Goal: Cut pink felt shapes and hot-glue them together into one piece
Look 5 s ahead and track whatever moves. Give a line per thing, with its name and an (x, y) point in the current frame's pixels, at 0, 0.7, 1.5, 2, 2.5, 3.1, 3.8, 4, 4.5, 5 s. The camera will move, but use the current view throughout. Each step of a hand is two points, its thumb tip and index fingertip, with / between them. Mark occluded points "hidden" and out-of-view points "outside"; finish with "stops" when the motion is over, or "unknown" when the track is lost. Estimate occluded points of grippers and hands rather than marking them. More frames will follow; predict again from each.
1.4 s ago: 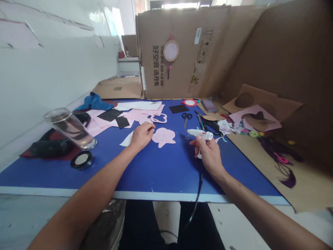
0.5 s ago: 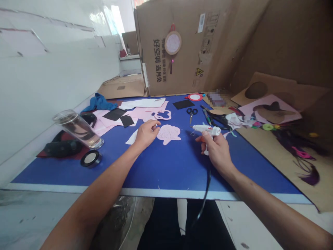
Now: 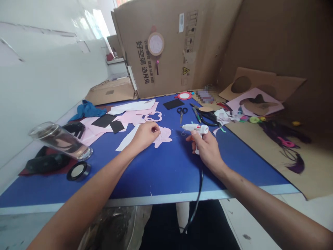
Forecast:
white hot glue gun: (197, 129) (198, 129) (198, 129) (198, 130) (198, 130) (199, 130) (210, 131) (212, 133) (215, 134) (216, 134)
left hand: (158, 132)/(158, 133) (164, 135)/(163, 135) (165, 133)/(165, 134) (163, 133)/(165, 134) (161, 131)/(165, 131) (148, 123)/(153, 119) (150, 142)/(162, 137) (148, 131)/(155, 129) (154, 129)/(156, 127) (158, 127)/(157, 125)
right hand: (192, 129)/(190, 137) (193, 128)/(192, 136) (193, 129)/(191, 135) (193, 129)/(192, 136) (193, 129)/(191, 138) (194, 128)/(191, 137) (205, 131)/(199, 139) (206, 133)/(201, 140) (210, 134)/(205, 138) (211, 134)/(205, 139)

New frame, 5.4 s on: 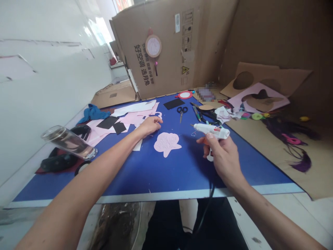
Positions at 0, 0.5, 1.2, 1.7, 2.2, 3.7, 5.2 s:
white hot glue gun: (213, 132) (213, 131) (213, 132) (212, 133) (207, 129) (176, 124) (167, 126)
pink felt character-shaped cutout: (167, 143) (167, 143) (166, 142) (163, 137) (162, 137) (157, 134) (156, 134)
left hand: (160, 127)/(162, 124) (135, 125)/(138, 115) (156, 151)/(168, 139) (155, 141)/(161, 133) (144, 127)/(141, 134) (153, 141)/(158, 140) (156, 141)/(159, 142)
right hand: (207, 131)/(203, 137) (208, 131)/(204, 136) (207, 132)/(203, 137) (205, 132)/(202, 138) (202, 129)/(197, 138) (170, 125)/(172, 134) (167, 120)/(161, 124)

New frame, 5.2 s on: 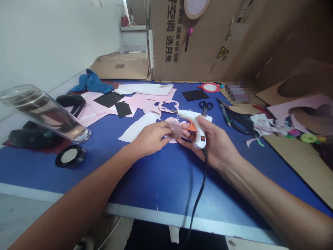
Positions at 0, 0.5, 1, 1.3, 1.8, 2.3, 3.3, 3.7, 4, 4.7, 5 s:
white hot glue gun: (195, 123) (196, 122) (194, 122) (203, 125) (206, 139) (201, 139) stops
right hand: (196, 115)/(187, 119) (196, 115)/(186, 117) (195, 116)/(185, 119) (195, 120)/(191, 129) (199, 140)/(195, 153) (194, 140)/(193, 153) (193, 139)/(195, 155) (194, 139)/(197, 155) stops

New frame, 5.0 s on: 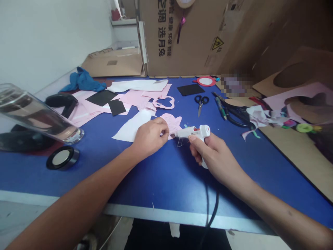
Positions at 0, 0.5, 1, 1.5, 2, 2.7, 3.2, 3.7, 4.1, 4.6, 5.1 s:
white hot glue gun: (196, 133) (197, 133) (197, 133) (203, 134) (207, 132) stops
left hand: (164, 133)/(168, 137) (165, 133)/(167, 138) (164, 133)/(167, 138) (164, 134)/(167, 138) (160, 134)/(170, 136) (158, 134)/(170, 137) stops
right hand: (188, 135)/(194, 150) (189, 134)/(196, 149) (189, 134)/(196, 151) (196, 133)/(196, 154) (201, 129)/(200, 149) (201, 129)/(201, 149) (202, 129)/(200, 150) (202, 128)/(200, 150) (201, 128)/(202, 147) (203, 126)/(204, 146) (203, 126)/(203, 148)

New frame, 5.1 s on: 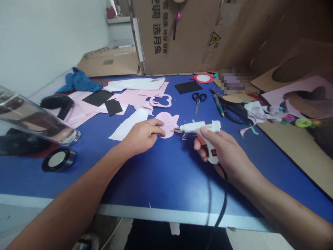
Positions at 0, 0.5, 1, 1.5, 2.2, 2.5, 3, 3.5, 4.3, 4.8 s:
white hot glue gun: (204, 129) (205, 129) (204, 129) (205, 128) (205, 129) (205, 129) (211, 126) (213, 124) (130, 124) (103, 128)
left hand: (153, 134)/(165, 137) (154, 133)/(162, 137) (162, 131)/(159, 132) (165, 131)/(160, 132) (160, 133)/(159, 132) (155, 129)/(157, 126) (152, 135)/(162, 130) (143, 120)/(146, 114) (137, 159)/(124, 155) (101, 152)/(89, 150)
right hand: (198, 124)/(199, 146) (200, 123)/(198, 146) (200, 122)/(199, 146) (199, 124)/(197, 146) (198, 126)/(199, 145) (198, 125)/(198, 146) (204, 122)/(204, 137) (206, 119)/(202, 135) (124, 117)/(117, 129) (110, 155)/(118, 143)

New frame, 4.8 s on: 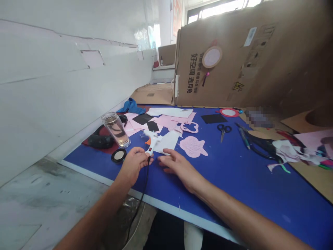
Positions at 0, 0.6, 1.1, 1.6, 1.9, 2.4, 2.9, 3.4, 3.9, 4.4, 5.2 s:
pink felt character-shaped cutout: (193, 147) (193, 147) (193, 147) (193, 147) (193, 147) (193, 147) (193, 147) (195, 145) (196, 145) (196, 145) (204, 139)
left hand: (152, 154)/(143, 152) (145, 146)/(139, 144) (188, 154)/(187, 150) (228, 163)/(240, 148) (210, 147)/(222, 142) (193, 145)/(196, 140) (194, 145)/(195, 137) (194, 146)/(194, 136) (195, 146)/(194, 137) (196, 147)/(194, 137) (198, 136)/(196, 125)
right hand: (159, 157)/(161, 151) (202, 143)/(201, 139) (213, 133)/(207, 134) (232, 125)/(223, 120) (229, 126)/(226, 122) (210, 138)/(208, 130) (203, 137)/(199, 130) (200, 138)/(199, 132) (200, 135)/(200, 130) (203, 140)/(200, 130) (216, 126)/(216, 114)

